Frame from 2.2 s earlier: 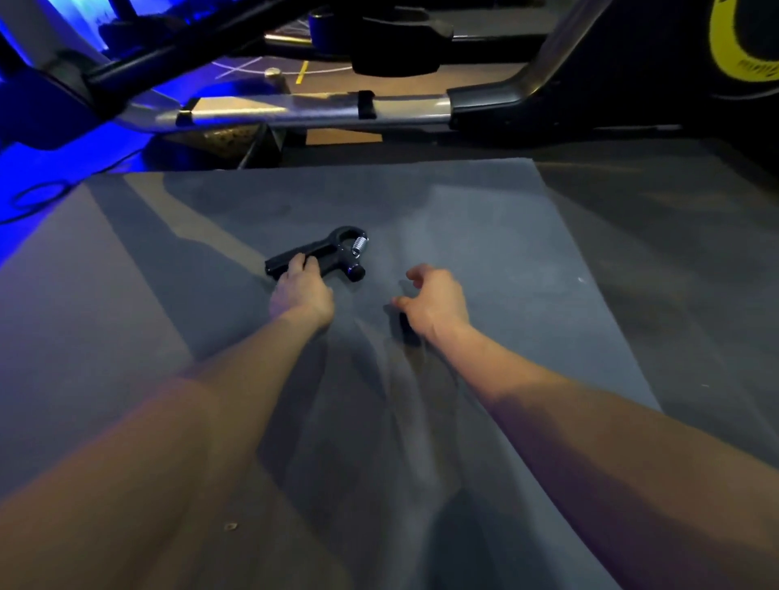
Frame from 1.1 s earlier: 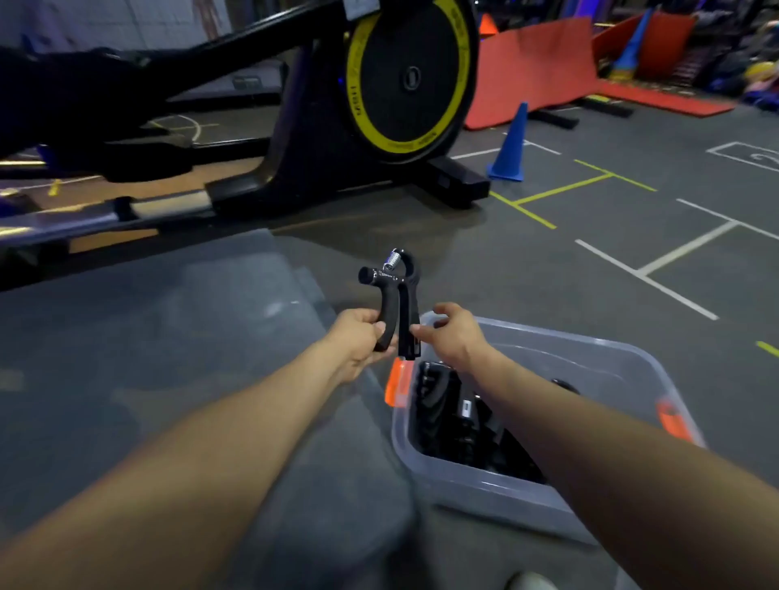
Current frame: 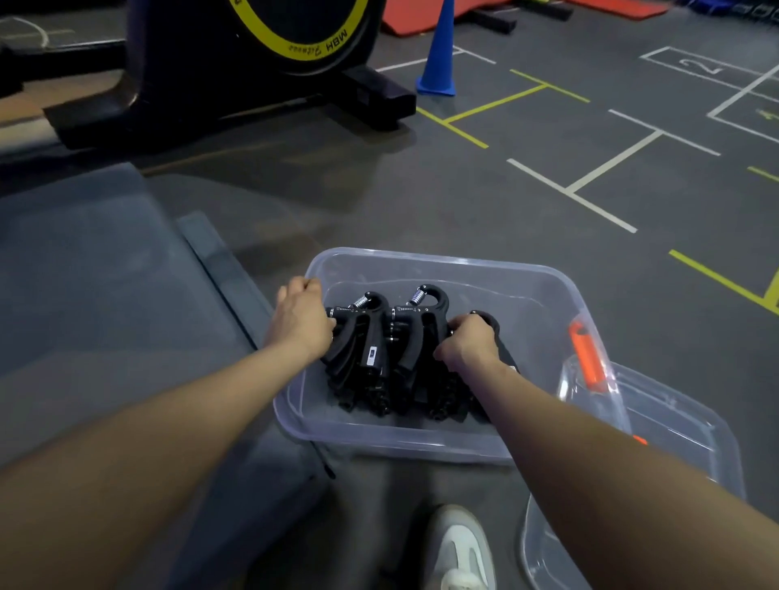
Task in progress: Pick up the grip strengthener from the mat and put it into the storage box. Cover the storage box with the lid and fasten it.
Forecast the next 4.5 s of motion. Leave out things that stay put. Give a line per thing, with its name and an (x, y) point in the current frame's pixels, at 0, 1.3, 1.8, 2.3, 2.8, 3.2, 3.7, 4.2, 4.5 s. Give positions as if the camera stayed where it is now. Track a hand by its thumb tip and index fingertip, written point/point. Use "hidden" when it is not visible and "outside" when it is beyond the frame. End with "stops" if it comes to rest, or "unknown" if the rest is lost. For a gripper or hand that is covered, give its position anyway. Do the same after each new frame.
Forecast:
clear lid with orange handle: (645, 468) (645, 468) (650, 512) (633, 506) outside outside (642, 232) (461, 304) (460, 335)
left hand: (330, 315)/(315, 290) (624, 357)/(613, 321) (672, 522)/(660, 479) (645, 522)/(634, 477) outside outside (607, 277)/(592, 234) (423, 371)/(426, 343) (426, 399)/(425, 377)
right hand: (443, 352)/(435, 337) (655, 363)/(667, 339) (735, 523)/(743, 512) (761, 573)/(747, 561) outside outside (659, 287)/(637, 240) (487, 389)/(465, 347) (497, 411)/(476, 372)

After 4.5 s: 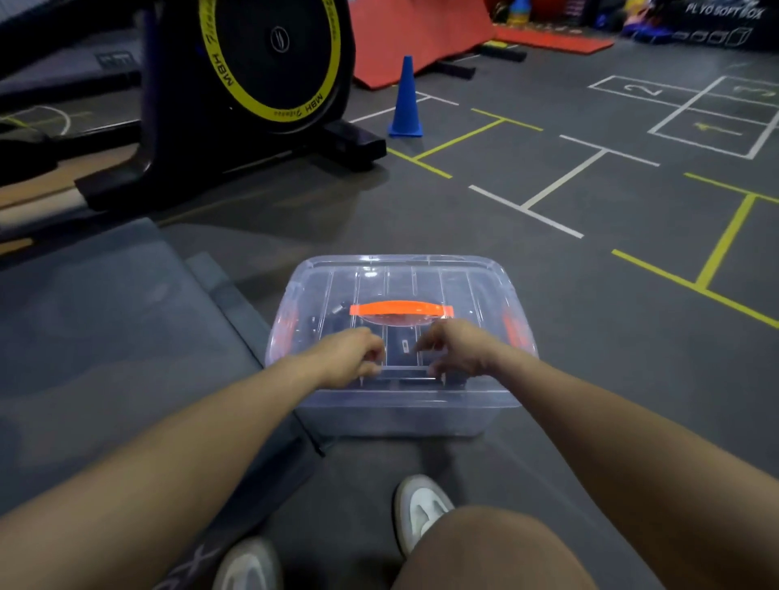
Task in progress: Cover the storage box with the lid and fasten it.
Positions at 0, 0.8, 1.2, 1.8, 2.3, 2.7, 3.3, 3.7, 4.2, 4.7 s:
left hand: (377, 367)/(378, 354) (383, 388)/(385, 346) (469, 346)/(463, 310) (477, 361)/(469, 313) (477, 361)/(469, 312) (402, 328)/(397, 311) (296, 340)/(281, 346) (300, 334)/(275, 335) (292, 332)/(277, 336) (359, 358)/(354, 331)
right hand: (431, 372)/(418, 347) (470, 375)/(493, 346) (512, 332)/(531, 332) (498, 331)/(518, 334) (506, 328)/(525, 333) (408, 334)/(415, 314) (332, 359)/(335, 311) (332, 357)/(334, 312) (334, 358)/(336, 313) (396, 362)/(389, 329)

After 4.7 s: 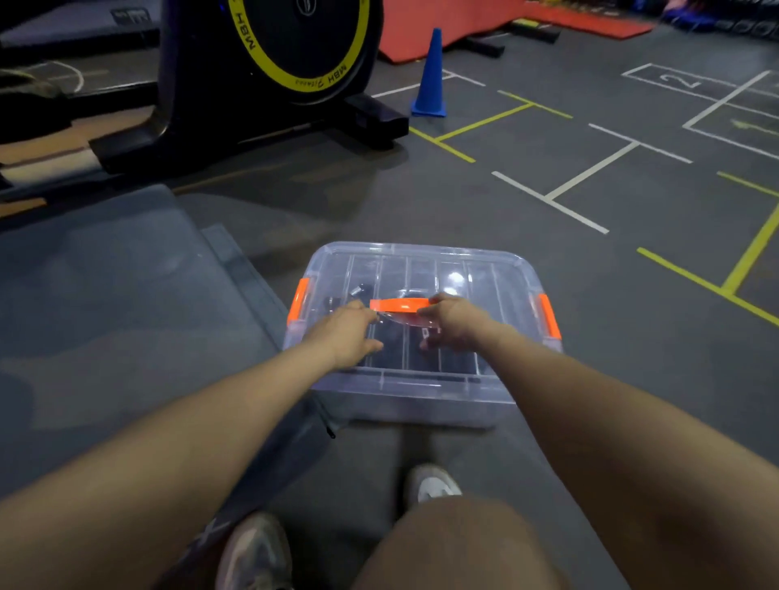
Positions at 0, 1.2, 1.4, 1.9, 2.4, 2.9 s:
clear plastic storage box with orange latches: (420, 353) (386, 265) (384, 256) (384, 264) (365, 289) (360, 293)
clear lid with orange handle: (422, 314) (389, 236) (387, 229) (385, 236) (363, 260) (357, 263)
left hand: (382, 343)/(376, 315) (348, 267)/(374, 261) (345, 263)/(363, 255) (388, 309)/(383, 288) (332, 335)/(335, 320) (314, 346)/(326, 315)
right hand: (419, 350)/(412, 315) (384, 298)/(400, 272) (379, 286)/(395, 261) (424, 312)/(416, 285) (395, 347)/(370, 315) (385, 352)/(360, 318)

